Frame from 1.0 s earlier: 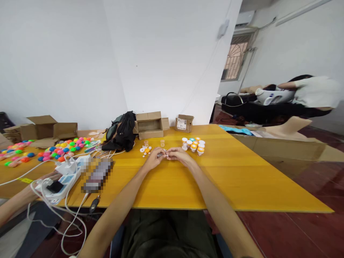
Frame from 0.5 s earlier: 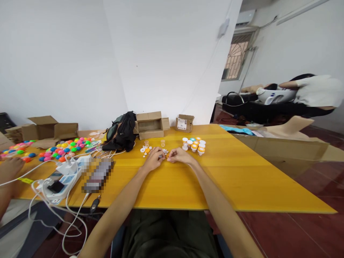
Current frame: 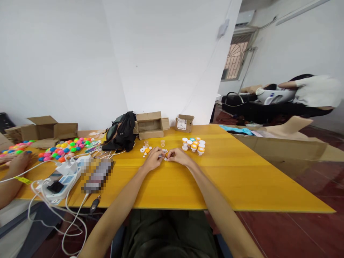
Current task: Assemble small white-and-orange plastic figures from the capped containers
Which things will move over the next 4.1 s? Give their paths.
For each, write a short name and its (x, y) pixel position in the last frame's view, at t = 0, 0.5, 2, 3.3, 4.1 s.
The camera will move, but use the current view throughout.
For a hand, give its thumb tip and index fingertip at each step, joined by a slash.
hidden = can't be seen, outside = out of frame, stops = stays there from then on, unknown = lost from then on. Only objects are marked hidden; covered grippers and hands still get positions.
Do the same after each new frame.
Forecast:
left hand: (162, 157)/(165, 158) (160, 156)/(166, 155) (161, 155)/(166, 149) (161, 157)/(168, 154) (164, 159)/(165, 159)
right hand: (166, 161)/(167, 160) (168, 158)/(166, 157) (167, 157)/(163, 153) (168, 154)/(164, 153) (168, 154)/(164, 155)

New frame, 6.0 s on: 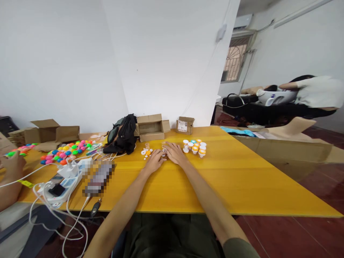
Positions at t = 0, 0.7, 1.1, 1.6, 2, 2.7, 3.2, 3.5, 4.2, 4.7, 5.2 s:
small clear container with white cap: (186, 149) hidden hidden hidden (169, 158) (169, 161) (170, 161) (170, 161) (166, 159) (164, 156) (166, 159)
bunch of capped containers: (197, 148) (197, 148) (197, 148) (197, 148) (197, 148) (197, 148) (203, 147) (210, 150) (212, 153) stops
left hand: (165, 159)/(167, 156) (161, 160)/(167, 155) (163, 158)/(166, 156) (163, 157)/(165, 154) (171, 163)/(169, 158) (171, 166)/(170, 161) (171, 166)/(170, 161) (172, 166)/(170, 162) (173, 165)/(170, 160) (169, 159)/(165, 154) (172, 161)/(167, 158)
right hand: (165, 150)/(161, 148) (172, 153)/(169, 150) (183, 150)/(180, 146) (183, 150)/(181, 149) (168, 154)/(168, 155) (179, 143)/(179, 138) (188, 144)/(188, 144) (194, 147)/(195, 146) (165, 157)/(167, 162) (172, 157)/(169, 156) (166, 156)/(166, 159)

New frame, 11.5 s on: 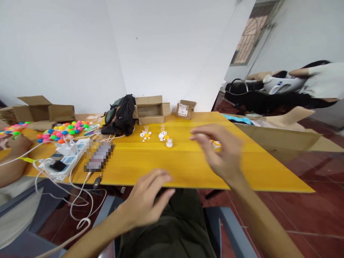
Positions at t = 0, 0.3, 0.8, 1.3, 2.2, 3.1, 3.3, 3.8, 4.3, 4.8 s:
small clear container with white cap: (169, 143) (168, 143) (166, 144) (167, 145) (167, 147) (169, 148) (169, 150) (169, 149) stops
left hand: (166, 190)/(169, 178) (168, 154)/(166, 145) (170, 149)/(170, 146) (171, 149)/(171, 146) (173, 152)/(168, 148) (170, 157)/(168, 151) stops

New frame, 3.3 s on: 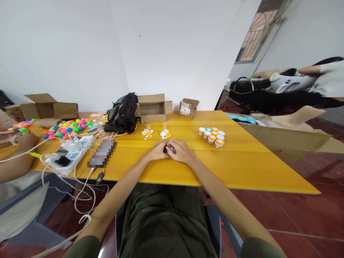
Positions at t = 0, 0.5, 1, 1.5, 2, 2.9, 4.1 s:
left hand: (171, 155)/(171, 150) (172, 155)/(170, 150) (172, 154)/(171, 148) (172, 153)/(170, 148) (173, 150)/(171, 146) (172, 148)/(171, 143) (170, 147)/(171, 143)
right hand: (165, 148)/(166, 149) (166, 148)/(167, 148) (166, 148)/(167, 147) (165, 147)/(167, 146) (168, 145)/(164, 144) (168, 143)/(164, 141) (167, 144)/(164, 140)

